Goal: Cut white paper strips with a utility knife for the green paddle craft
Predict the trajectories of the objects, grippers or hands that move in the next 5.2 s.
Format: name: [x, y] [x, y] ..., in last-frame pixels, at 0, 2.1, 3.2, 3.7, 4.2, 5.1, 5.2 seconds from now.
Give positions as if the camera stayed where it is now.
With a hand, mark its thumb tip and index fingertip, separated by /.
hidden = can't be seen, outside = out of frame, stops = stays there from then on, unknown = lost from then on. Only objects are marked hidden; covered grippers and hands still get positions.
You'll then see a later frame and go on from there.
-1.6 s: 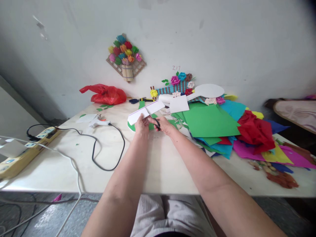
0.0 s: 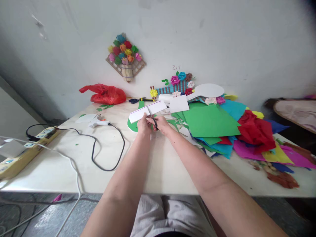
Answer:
black-handled scissors: [153, 120] [170, 110] [164, 119] [159, 120] stops
white card strip with purple line: [147, 111] [160, 109] [141, 105] [150, 106] stops
left hand: [145, 113]/[145, 114] [153, 113]/[151, 111] [140, 111]/[140, 112] [147, 112]/[145, 111] stops
right hand: [145, 116]/[149, 123] [164, 107]/[168, 107] [160, 118]/[160, 122] [153, 118]/[156, 124] [153, 116]/[155, 123] [151, 118]/[156, 124] [150, 119]/[156, 124]

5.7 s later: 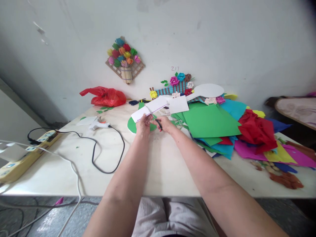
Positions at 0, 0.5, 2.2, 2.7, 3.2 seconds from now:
black-handled scissors: [157, 120] [159, 120] hidden [168, 121] [177, 125]
white card strip with purple line: [149, 109] [151, 109] [144, 113] [146, 113] [152, 116]
left hand: [146, 114]/[145, 113] [149, 116]/[148, 114] [148, 115]/[148, 115] [149, 115]/[146, 116] [134, 118]/[134, 118]

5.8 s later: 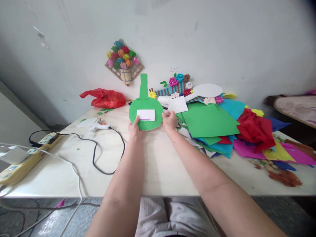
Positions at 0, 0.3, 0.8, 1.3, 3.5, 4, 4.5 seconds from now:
white card strip with purple line: [146, 115] [146, 115] [146, 114] [145, 114] [159, 118] [159, 118] hidden
green paddle cutout: [146, 113] [146, 113] [146, 112] [146, 112] [137, 111] [140, 113] [146, 114]
left hand: [139, 115]/[136, 115] [138, 116]/[135, 114] [139, 117]/[136, 115] [138, 116]/[136, 115] [123, 117]/[125, 116] [127, 116]/[129, 116] [134, 114]/[137, 114]

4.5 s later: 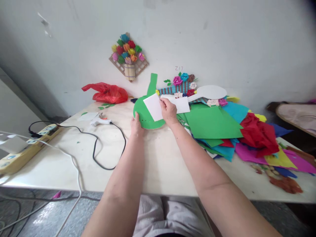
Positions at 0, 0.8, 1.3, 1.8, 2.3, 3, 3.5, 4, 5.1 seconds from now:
white card piece with clipped corner: [154, 107] [149, 112] stops
right hand: [159, 103]/[157, 102] [169, 104]/[172, 102] [155, 115]/[160, 113] [157, 115]/[161, 112] [158, 115]/[162, 112] [159, 114]/[163, 113] [159, 115]/[163, 113] [162, 114]/[167, 111] [158, 116]/[161, 115]

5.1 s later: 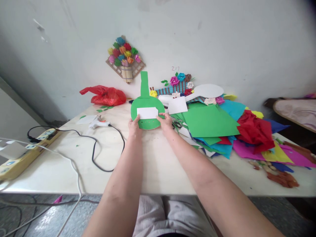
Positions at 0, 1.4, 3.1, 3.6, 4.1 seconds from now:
white card piece with clipped corner: [147, 113] [147, 113] [198, 116] stops
left hand: [140, 113]/[137, 112] [140, 114]/[137, 113] [134, 112]/[136, 114] stops

